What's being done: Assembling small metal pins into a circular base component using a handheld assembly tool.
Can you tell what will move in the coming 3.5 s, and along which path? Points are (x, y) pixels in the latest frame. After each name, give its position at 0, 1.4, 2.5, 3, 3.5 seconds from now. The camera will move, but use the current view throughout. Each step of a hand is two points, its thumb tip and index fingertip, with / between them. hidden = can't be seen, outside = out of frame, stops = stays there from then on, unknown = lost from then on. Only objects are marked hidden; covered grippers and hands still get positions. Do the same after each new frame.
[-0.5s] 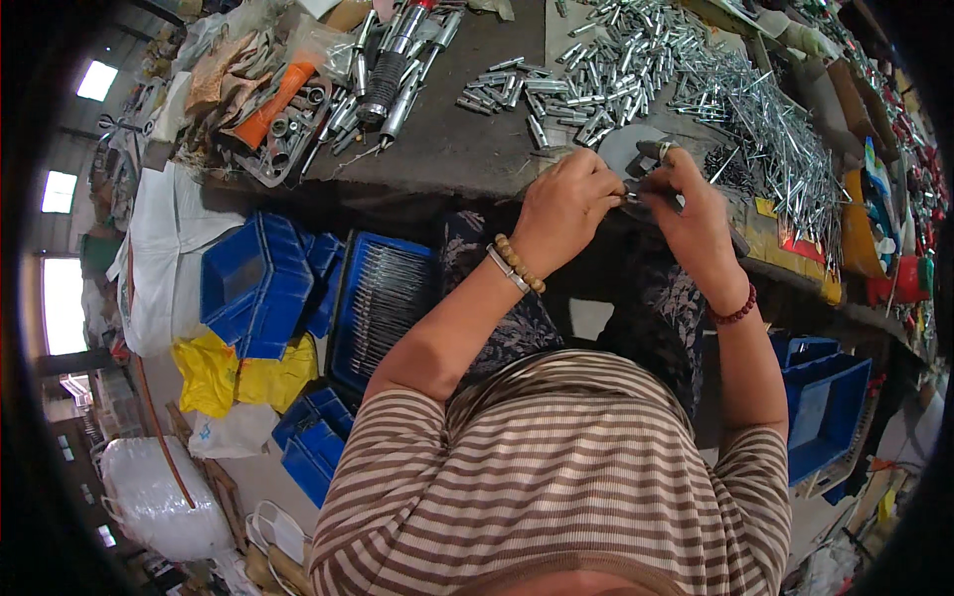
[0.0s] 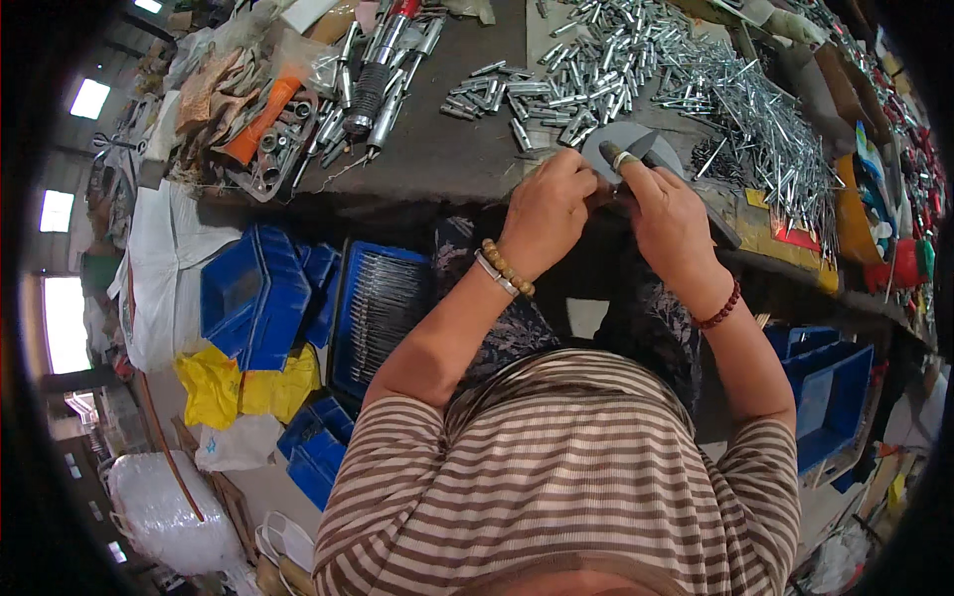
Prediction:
slender metal pin assembly: (620, 191) (630, 216) (428, 303) (384, 339) hidden
left hand: (577, 193)/(595, 185) (599, 204)/(604, 187) (416, 289)/(392, 278) (375, 326)/(356, 322) (354, 252)/(341, 248)
right hand: (633, 199)/(623, 174) (655, 242)/(668, 229) (583, 285)/(579, 259) (582, 289)/(574, 271) (580, 301)/(577, 290)

